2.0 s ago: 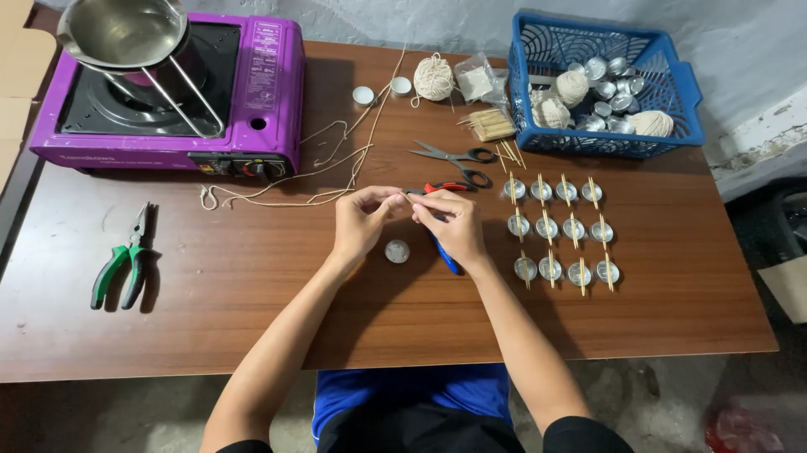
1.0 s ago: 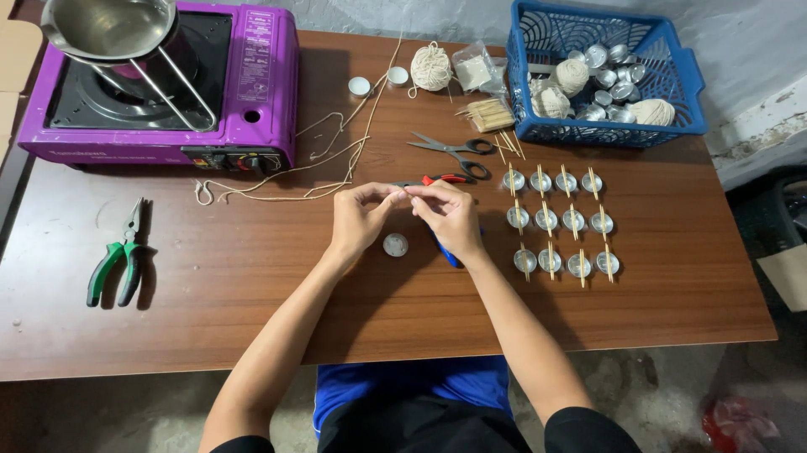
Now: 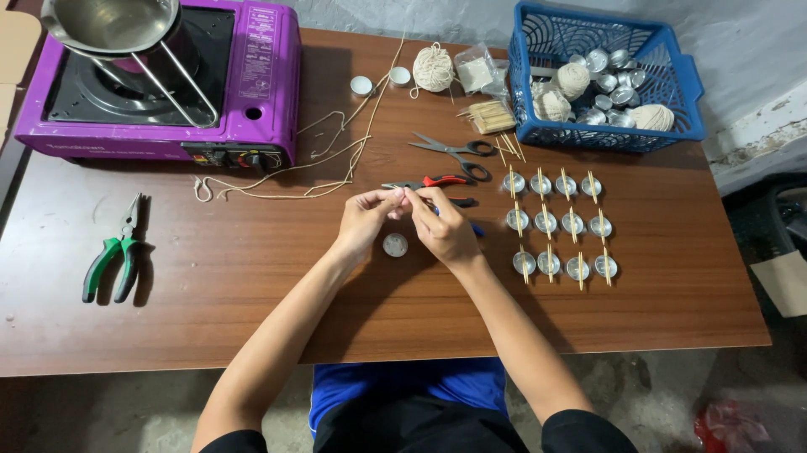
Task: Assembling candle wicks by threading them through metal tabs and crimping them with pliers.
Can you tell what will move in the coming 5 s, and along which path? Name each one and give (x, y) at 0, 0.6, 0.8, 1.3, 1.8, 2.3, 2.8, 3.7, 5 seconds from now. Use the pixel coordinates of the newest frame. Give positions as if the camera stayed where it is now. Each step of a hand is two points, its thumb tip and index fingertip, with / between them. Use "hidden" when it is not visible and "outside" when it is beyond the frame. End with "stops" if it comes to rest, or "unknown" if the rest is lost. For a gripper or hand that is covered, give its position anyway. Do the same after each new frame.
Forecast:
thin wooden stick: (402, 190) (401, 190) (403, 191) (411, 189) (408, 192) (394, 207) (392, 213) (409, 191) (404, 199)
left hand: (404, 191)/(407, 197) (405, 192)/(407, 198) (407, 191)/(408, 197) (412, 201)/(409, 190) (399, 199)/(400, 195) (390, 208)/(390, 204) (398, 208)/(400, 211) (407, 199)/(404, 199) (406, 198)/(405, 194)
right hand: (413, 199)/(404, 191) (411, 198)/(401, 191) (413, 196)/(404, 189) (421, 189)/(415, 185) (416, 194)/(411, 192) (401, 208)/(398, 208) (403, 213)/(396, 214) (419, 193)/(413, 188) (412, 201)/(406, 197)

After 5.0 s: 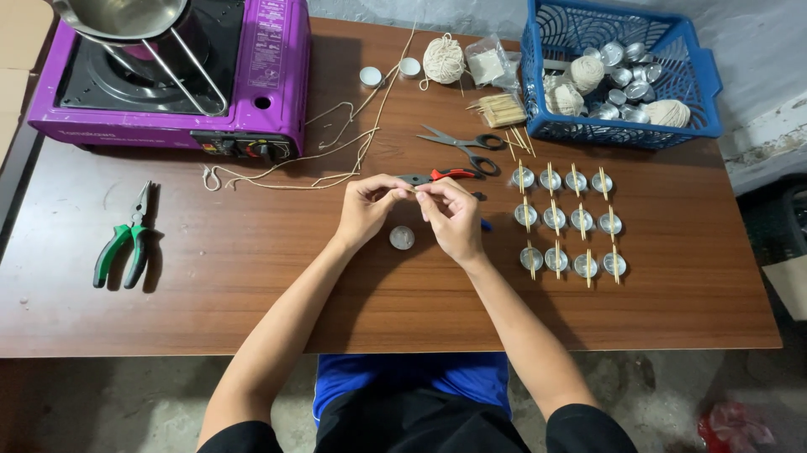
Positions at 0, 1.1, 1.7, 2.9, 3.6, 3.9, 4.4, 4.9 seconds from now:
thin wooden stick: (412, 191) (412, 184) (413, 187) (417, 191) (417, 185) (406, 181) (393, 170) (391, 166)
left hand: (415, 190)/(414, 185) (411, 183)/(413, 187) (413, 190)/(413, 192) (415, 193)/(412, 190) (418, 187)/(418, 184) (407, 174)/(404, 173) (393, 175)/(396, 166) (387, 170)/(373, 155)
right hand: (420, 193)/(415, 189) (421, 183)/(414, 180) (425, 188)/(414, 186) (419, 193)/(418, 191) (420, 189)/(418, 185) (413, 192)/(422, 174) (453, 200)/(451, 182) (451, 186)/(459, 197)

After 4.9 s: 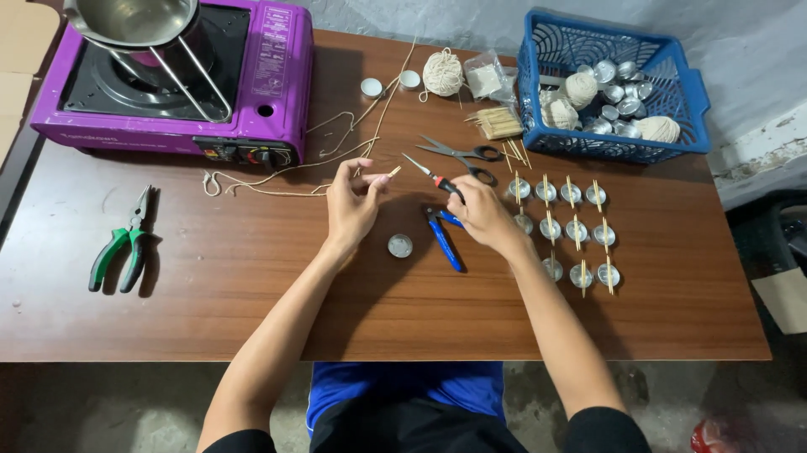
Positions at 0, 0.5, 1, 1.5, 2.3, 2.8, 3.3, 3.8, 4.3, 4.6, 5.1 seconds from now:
red and black needle-nose pliers: (440, 181) (424, 197) (420, 197) (422, 195) (423, 203) stops
left hand: (386, 179)/(372, 164) (382, 179)/(368, 162) (384, 175)/(364, 161) (390, 172)/(380, 158) (397, 176)/(395, 172) (399, 174)/(397, 172) (397, 174)/(397, 171) (396, 173)/(394, 171) (396, 172)/(395, 170) (395, 172)/(394, 169) (398, 172)/(393, 161)
right hand: (448, 196)/(456, 206) (438, 210)/(440, 218) (433, 213)/(435, 218) (427, 205)/(430, 218) (425, 212)/(427, 225) (424, 209)/(436, 227) (422, 210)/(431, 224) (420, 208)/(427, 221) (424, 213)/(431, 223) (424, 213)/(432, 220) (426, 207)/(429, 222)

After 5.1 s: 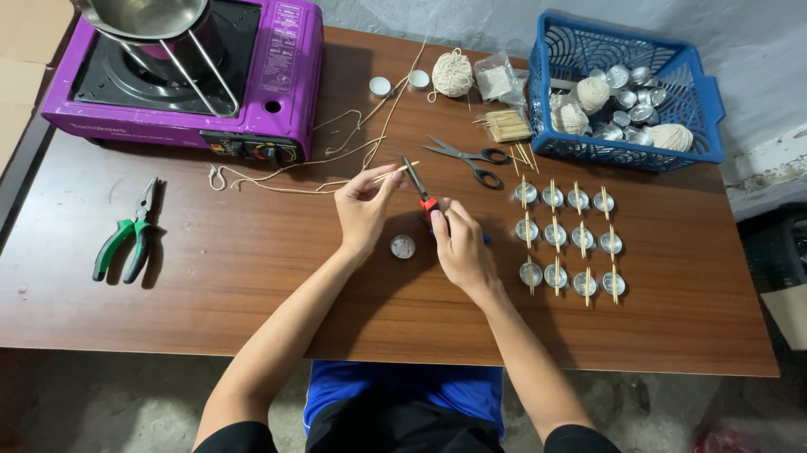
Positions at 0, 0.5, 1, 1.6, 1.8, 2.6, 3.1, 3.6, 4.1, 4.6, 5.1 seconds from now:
thin wooden stick: (405, 167) (405, 168) (404, 167) (404, 167) (404, 167) (403, 167) (404, 165) (401, 165) (402, 166) (404, 166) (386, 162)
red and black needle-nose pliers: (429, 204) (428, 203) (427, 201) (424, 203) (425, 204) (424, 205) (424, 204) (422, 205) (423, 205) (425, 204) (448, 181)
left hand: (404, 173)/(400, 162) (402, 172)/(402, 169) (397, 171)/(398, 169) (395, 171)/(397, 169) (395, 171)/(397, 169) (396, 170)/(395, 169) (396, 170)/(395, 169) (395, 168)/(394, 169) (395, 169)/(396, 172) (397, 168)/(396, 171) (379, 162)/(380, 167)
right hand: (432, 209)/(434, 224) (431, 213)/(437, 229) (434, 210)/(437, 225) (425, 210)/(428, 213) (426, 215)/(434, 229) (425, 215)/(435, 228) (425, 214)/(435, 228) (419, 216)/(426, 226) (424, 211)/(420, 215) (425, 217)/(431, 227) (448, 188)/(459, 192)

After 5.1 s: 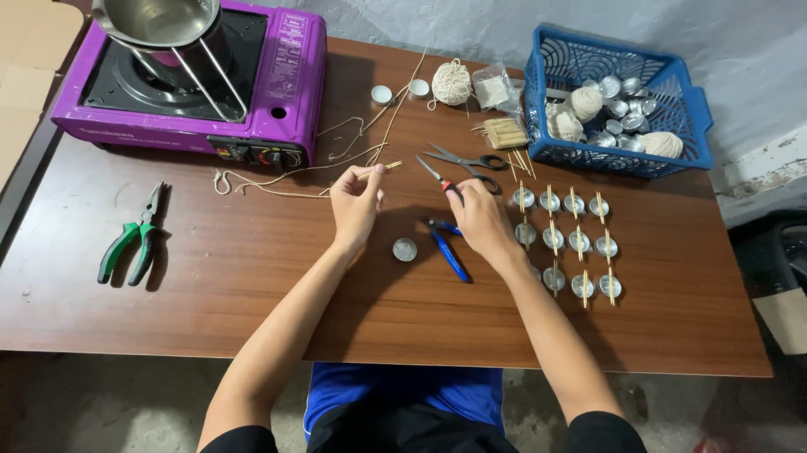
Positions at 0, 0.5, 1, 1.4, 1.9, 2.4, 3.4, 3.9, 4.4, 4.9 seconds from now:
thin wooden stick: (387, 167) (392, 169) (426, 197) (428, 202) (425, 207) (393, 172) (428, 210) (401, 226) stops
long cotton wick string: (319, 195) (319, 195) (319, 195) (319, 195) (319, 195) (319, 195) (319, 195) (336, 189) (346, 183) (357, 183)
left hand: (381, 168)/(382, 173) (388, 169)/(388, 174) (423, 201)/(421, 193) (424, 205)/(423, 202) (420, 210)/(420, 208) (395, 182)/(394, 177) (419, 209)/(416, 205) (350, 191)/(345, 183) (374, 180)/(372, 174) (385, 178)/(384, 176)
right hand: (447, 193)/(458, 197) (439, 210)/(450, 203) (430, 201)/(431, 193) (433, 204)/(433, 203) (433, 208)/(433, 207) (439, 210)/(441, 201) (435, 217)/(434, 209) (416, 229)/(415, 226) (492, 190)/(484, 168) (482, 183)/(475, 162)

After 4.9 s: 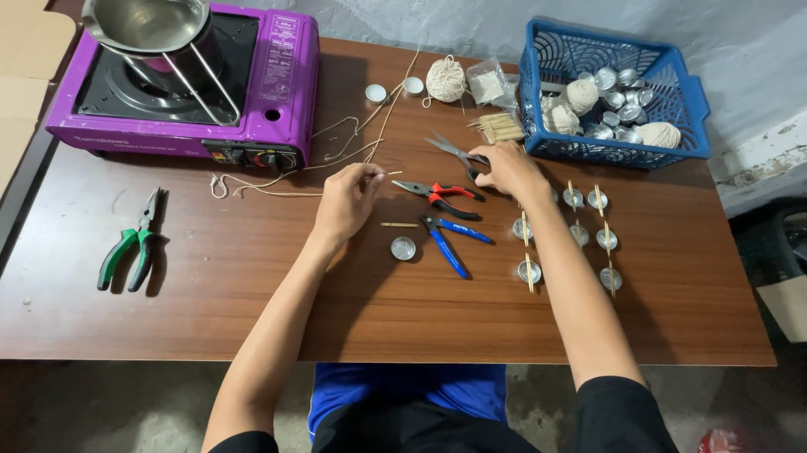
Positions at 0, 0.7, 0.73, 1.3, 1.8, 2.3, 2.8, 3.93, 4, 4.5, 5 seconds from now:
thin wooden stick: (400, 224) (400, 224) (400, 224) (400, 224) (400, 224) (398, 226) (398, 215) (411, 193) (412, 194) (416, 201) (418, 201)
black-handled scissors: (463, 155) (427, 201) (424, 206) (412, 210) (439, 181) (461, 157) stops
long cotton wick string: (353, 182) (362, 188) (364, 188) (361, 189) (336, 188) (321, 195) stops
short piece of wick: hidden hidden hidden hidden (400, 165) (400, 165) (399, 166) (416, 188) (417, 190) (422, 199) (419, 200)
left hand: (381, 177)/(380, 174) (398, 184)/(395, 185) (398, 185)/(395, 186) (402, 191)/(399, 193) (370, 181)/(369, 181) (400, 236)/(397, 219) (392, 216)/(384, 210) (403, 195)/(400, 182) (405, 196)/(402, 184) (414, 202)/(407, 188) (403, 201)/(405, 198)
right hand: (480, 179)/(472, 158) (422, 233)/(416, 225) (419, 234)/(415, 226) (401, 234)/(406, 227) (446, 212)/(442, 199) (466, 179)/(468, 161) (406, 164)/(404, 157) (429, 189)/(426, 183) (427, 191)/(425, 185) (415, 202)/(412, 197) (415, 202)/(413, 198)

